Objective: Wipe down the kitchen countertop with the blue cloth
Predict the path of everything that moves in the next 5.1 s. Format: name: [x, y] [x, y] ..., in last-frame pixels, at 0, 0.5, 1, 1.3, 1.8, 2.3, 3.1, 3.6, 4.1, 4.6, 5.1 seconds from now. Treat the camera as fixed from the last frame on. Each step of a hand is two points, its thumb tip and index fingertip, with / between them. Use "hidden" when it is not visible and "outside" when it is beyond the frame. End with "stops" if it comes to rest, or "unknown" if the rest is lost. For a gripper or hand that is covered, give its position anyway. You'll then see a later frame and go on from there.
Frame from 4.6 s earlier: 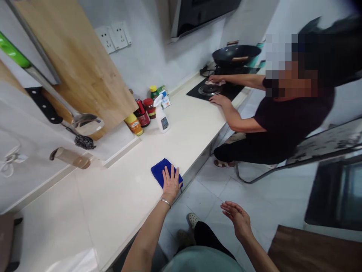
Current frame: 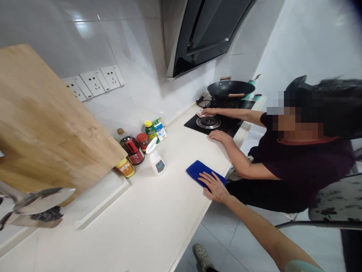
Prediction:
blue cloth: [205, 175] [201, 197] [173, 241] outside outside outside outside hidden outside outside hidden
right hand: [207, 189]/[198, 179] [192, 206]/[191, 192] [161, 259]/[162, 235] outside [166, 251]/[160, 236] [167, 252]/[162, 238] stops

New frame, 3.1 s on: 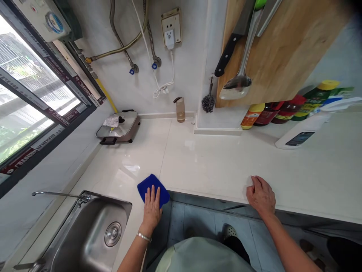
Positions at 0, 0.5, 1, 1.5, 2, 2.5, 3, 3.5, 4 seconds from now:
blue cloth: [153, 193] [143, 219] [153, 191] [153, 194] [133, 262] outside outside [147, 219] [152, 196]
left hand: [157, 207]/[159, 188] [152, 220]/[145, 203] [159, 194]/[155, 177] [159, 198]/[156, 181] [146, 266]/[134, 247] outside outside [159, 218]/[142, 204] [164, 199]/[150, 183]

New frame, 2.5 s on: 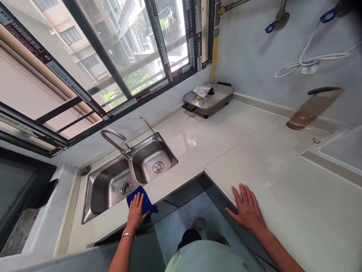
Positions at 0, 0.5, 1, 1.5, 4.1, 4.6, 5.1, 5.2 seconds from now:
blue cloth: [140, 202] [148, 199] [182, 175] [195, 165] [133, 215] [101, 226] [93, 230] [98, 227]
left hand: [146, 209]/[143, 194] [156, 204]/[150, 187] [190, 182]/[185, 163] [202, 176]/[200, 156] [138, 206]/[123, 203] [102, 215]/[89, 225] [95, 217]/[82, 231] [100, 214]/[87, 225]
right hand: [228, 205]/[234, 189] [231, 204]/[234, 188] [233, 201]/[232, 186] [238, 202]/[233, 186] unknown

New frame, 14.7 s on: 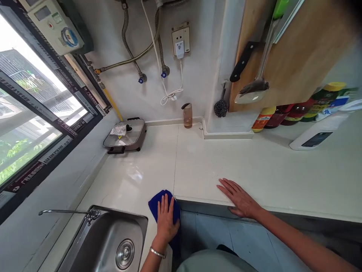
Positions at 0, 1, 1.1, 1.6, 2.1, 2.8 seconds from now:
blue cloth: [166, 215] [172, 184] [173, 178] [194, 161] [224, 168] [160, 185]
left hand: [173, 220]/[173, 198] [178, 178]/[175, 164] [176, 168]/[173, 158] [195, 151]/[189, 143] [234, 165]/[229, 153] [162, 175]/[157, 167]

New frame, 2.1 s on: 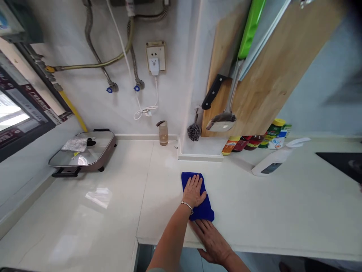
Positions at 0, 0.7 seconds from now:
blue cloth: [197, 196] [122, 222]
left hand: [206, 194]/[202, 179] [125, 209]/[121, 197]

